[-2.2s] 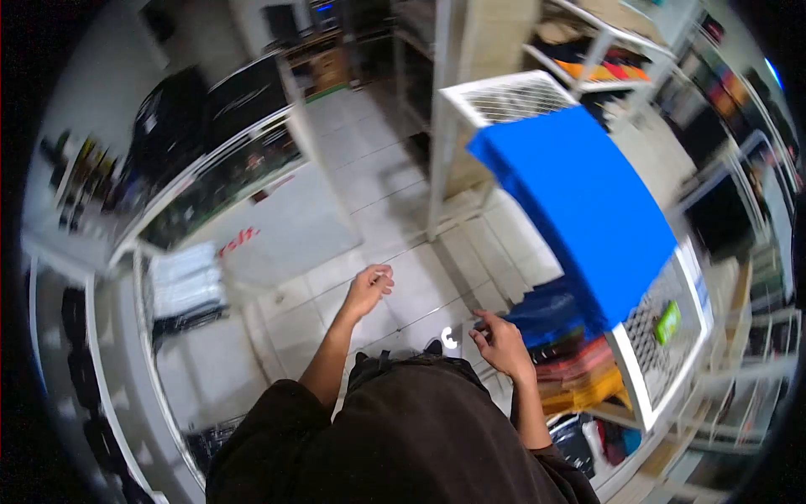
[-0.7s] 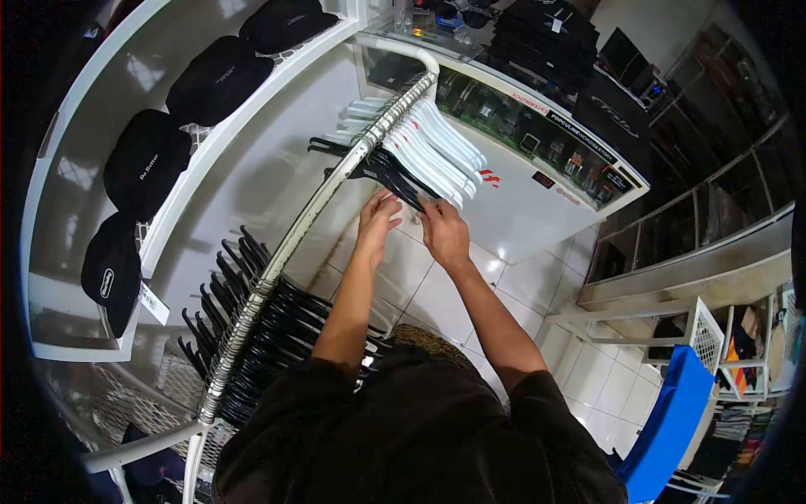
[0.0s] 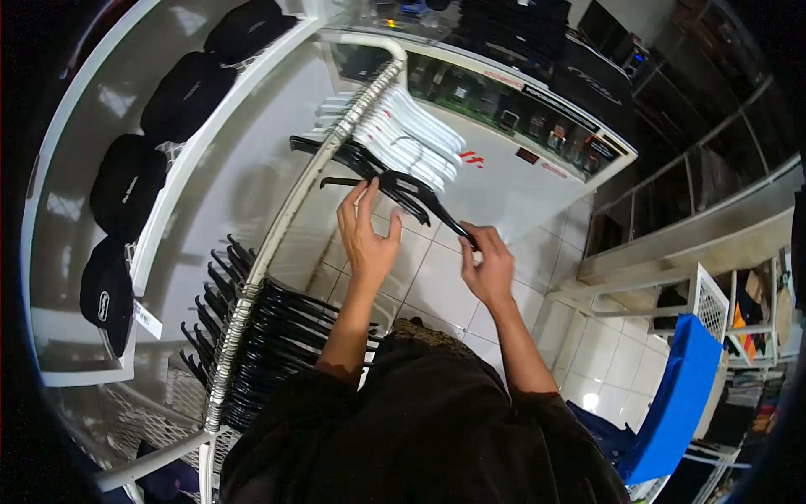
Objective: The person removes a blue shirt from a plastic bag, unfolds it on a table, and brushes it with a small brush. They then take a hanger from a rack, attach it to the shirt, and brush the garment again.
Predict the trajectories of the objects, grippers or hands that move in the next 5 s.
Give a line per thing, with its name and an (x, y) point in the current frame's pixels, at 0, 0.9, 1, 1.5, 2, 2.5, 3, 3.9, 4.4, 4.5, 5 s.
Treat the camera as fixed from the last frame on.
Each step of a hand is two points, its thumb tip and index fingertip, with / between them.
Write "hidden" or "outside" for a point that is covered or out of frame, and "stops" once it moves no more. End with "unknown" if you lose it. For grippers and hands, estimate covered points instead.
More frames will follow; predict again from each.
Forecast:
black clothes hanger: (403, 185) (657, 416) (655, 427) (653, 419) (657, 382) (651, 454) hidden hidden hidden hidden hidden
left hand: (392, 208)/(376, 180) (642, 394)/(651, 388) (650, 389)/(658, 386) (671, 352)/(680, 356) (689, 351)/(696, 353) (687, 346)/(691, 350) (689, 368)/(693, 365) (697, 373)/(700, 368) (683, 380)/(690, 369) (684, 380)/(692, 370) (682, 380)/(699, 371)
right hand: (464, 240)/(464, 227) (637, 430)/(653, 432) (635, 441)/(648, 444) (631, 435)/(644, 441) (635, 400)/(651, 401) (646, 443)/(657, 452) (661, 430)/(671, 431) (646, 470)/(647, 470) (658, 425)/(662, 433) (659, 427)/(664, 433) (657, 427)/(666, 439)

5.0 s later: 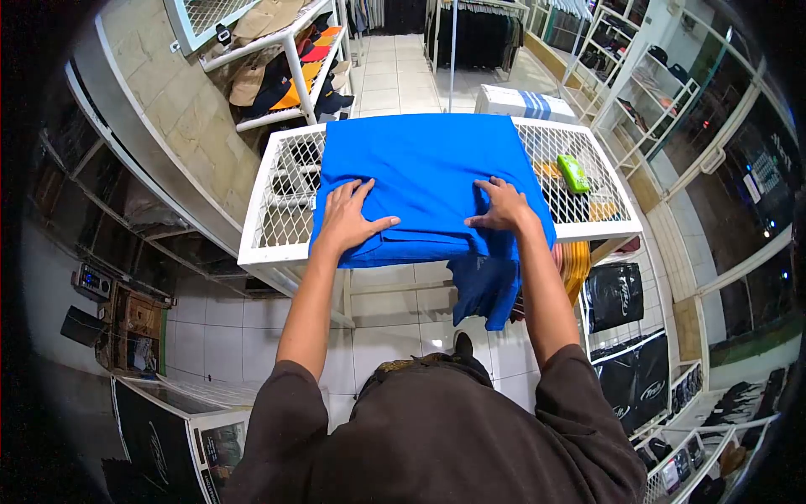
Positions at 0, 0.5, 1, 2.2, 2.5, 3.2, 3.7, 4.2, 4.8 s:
blue T-shirt: (428, 184) (427, 181) (420, 186) (419, 188) (418, 186) (413, 207) (416, 191) (413, 191) (405, 200)
left hand: (395, 222)/(373, 183) (340, 253)/(340, 248) (339, 251)/(339, 249) (380, 203)/(363, 181) (363, 246)/(352, 224) (366, 231)/(355, 240) (396, 218)/(371, 189) (343, 257)/(345, 249) (379, 217)/(366, 222)
right hand: (470, 220)/(480, 184) (498, 254)/(487, 236) (484, 229)/(488, 214) (456, 198)/(483, 181) (477, 247)/(486, 221) (477, 234)/(489, 237) (467, 215)/(484, 189) (499, 249)/(500, 228) (467, 212)/(480, 213)

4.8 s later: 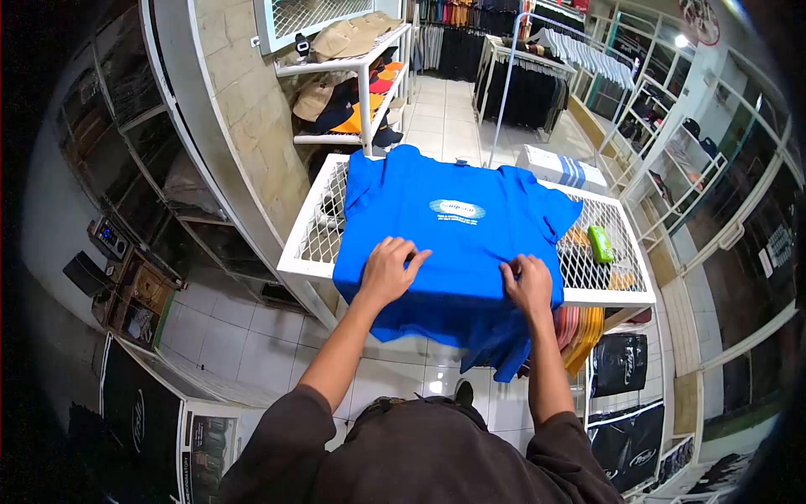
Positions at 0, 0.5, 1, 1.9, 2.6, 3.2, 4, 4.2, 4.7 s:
blue T-shirt: (451, 246) (452, 244) (452, 239) (456, 226) (454, 224) (463, 192) (420, 293) (406, 305) (490, 365)
black clothes hanger: (461, 164) (461, 164) (461, 164) (466, 153) (460, 148) (484, 91) (434, 180) (416, 202) (538, 281)
left hand: (427, 257)/(413, 259) (426, 259)/(412, 230) (430, 241)/(406, 211) (421, 199)/(417, 187) (416, 197)/(415, 186) (450, 203)/(447, 192) (392, 211)/(388, 167) (380, 233)/(368, 188) (477, 299)/(466, 261)
right hand: (503, 267)/(514, 269) (502, 261)/(522, 247) (505, 250)/(528, 242) (466, 163)/(469, 161) (455, 157)/(454, 161) (495, 62)/(494, 65) (456, 217)/(465, 202) (428, 240)/(444, 218) (516, 310)/(526, 303)

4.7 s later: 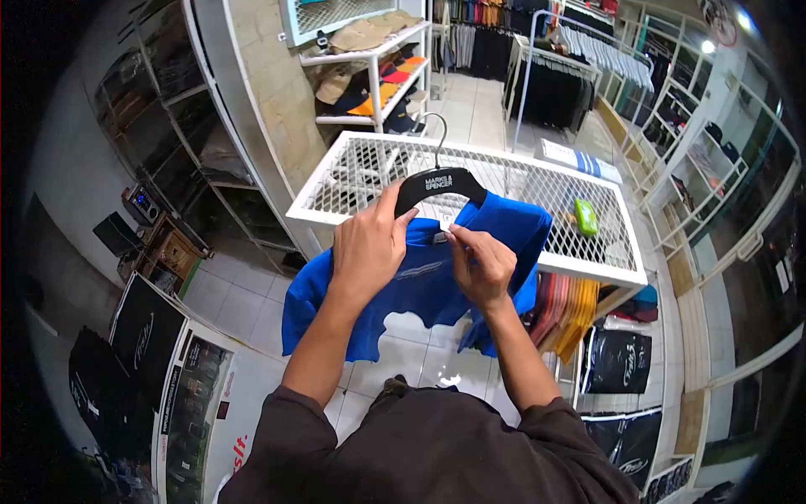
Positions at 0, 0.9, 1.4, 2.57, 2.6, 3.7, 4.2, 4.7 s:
blue T-shirt: (422, 277) (513, 332) (520, 330) (527, 307) (525, 306) (469, 357) (453, 356) (456, 360)
black clothes hanger: (440, 183) (569, 268) (564, 272) (546, 264) (544, 263) (505, 317) (467, 310) (471, 324)
small green brush: (586, 217) (586, 217) (586, 217) (584, 210) (588, 209) (582, 386) (570, 379) (564, 382)
left hand: (409, 212)/(400, 181) (512, 270)/(512, 258) (518, 270)/(514, 253) (529, 266)/(510, 267) (528, 264)/(508, 266) (505, 306)/(488, 314) (469, 301)/(456, 309) (467, 311)/(454, 319)
right hand: (452, 233)/(457, 223) (559, 298)/(555, 281) (576, 293)/(597, 271) (580, 217)/(594, 204) (583, 217)/(598, 203) (566, 381)/(595, 392) (551, 374)/(596, 380) (548, 380)/(587, 381)

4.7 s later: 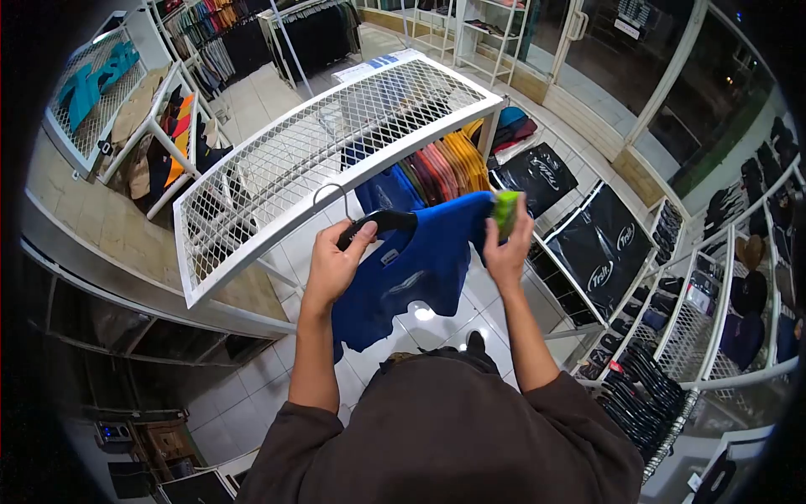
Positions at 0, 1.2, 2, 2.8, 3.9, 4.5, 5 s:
blue T-shirt: (405, 271) (406, 260) (403, 266) (442, 285) (440, 243) (389, 266) (396, 275)
black clothes hanger: (382, 222) (404, 252) (410, 260) (459, 246) (403, 202) (368, 226) (371, 236)
small green brush: (505, 212) (475, 206) (529, 211) (532, 240) (548, 196) (515, 202) (519, 213)
left hand: (374, 226)/(372, 244) (377, 265)/(397, 244) (385, 273)/(404, 253) (448, 247)/(455, 232) (395, 203)/(392, 224) (375, 231)/(369, 244) (377, 247)/(374, 241)
right hand: (492, 222)/(521, 194) (470, 227)/(480, 192) (517, 217)/(527, 200) (525, 252)/(520, 228) (533, 195)/(562, 191) (502, 205)/(533, 189) (508, 217)/(540, 201)

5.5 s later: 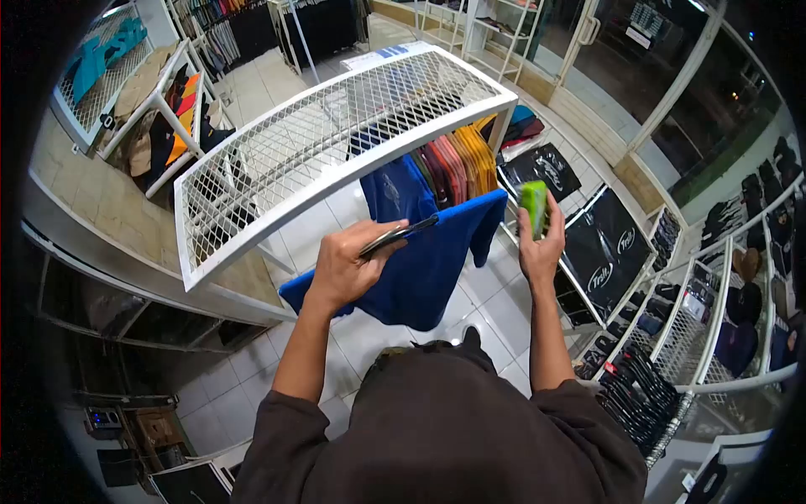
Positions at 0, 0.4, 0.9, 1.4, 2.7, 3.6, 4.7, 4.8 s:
blue T-shirt: (413, 271) (414, 267) (381, 254) (412, 263) (418, 271) (381, 260) (412, 232) (407, 228)
black clothes hanger: (401, 233) (416, 242) (410, 257) (409, 256) (409, 219) (352, 241) (388, 197) (381, 192)
small green brush: (533, 208) (527, 199) (523, 198) (520, 202) (486, 212) (427, 90) stops
left hand: (399, 242)/(404, 219) (392, 256)/(416, 235) (385, 270)/(408, 252) (388, 272)/(405, 251) (404, 218)/(396, 239) (369, 239)/(360, 242) (406, 214)/(384, 207) (398, 220)/(386, 217)
right hand: (521, 211)/(548, 191) (519, 204)/(541, 185) (514, 204)/(532, 189) (508, 215)/(528, 192) (478, 230)/(503, 189) (431, 96)/(438, 77) (421, 254)/(418, 246) (408, 240)/(404, 233)

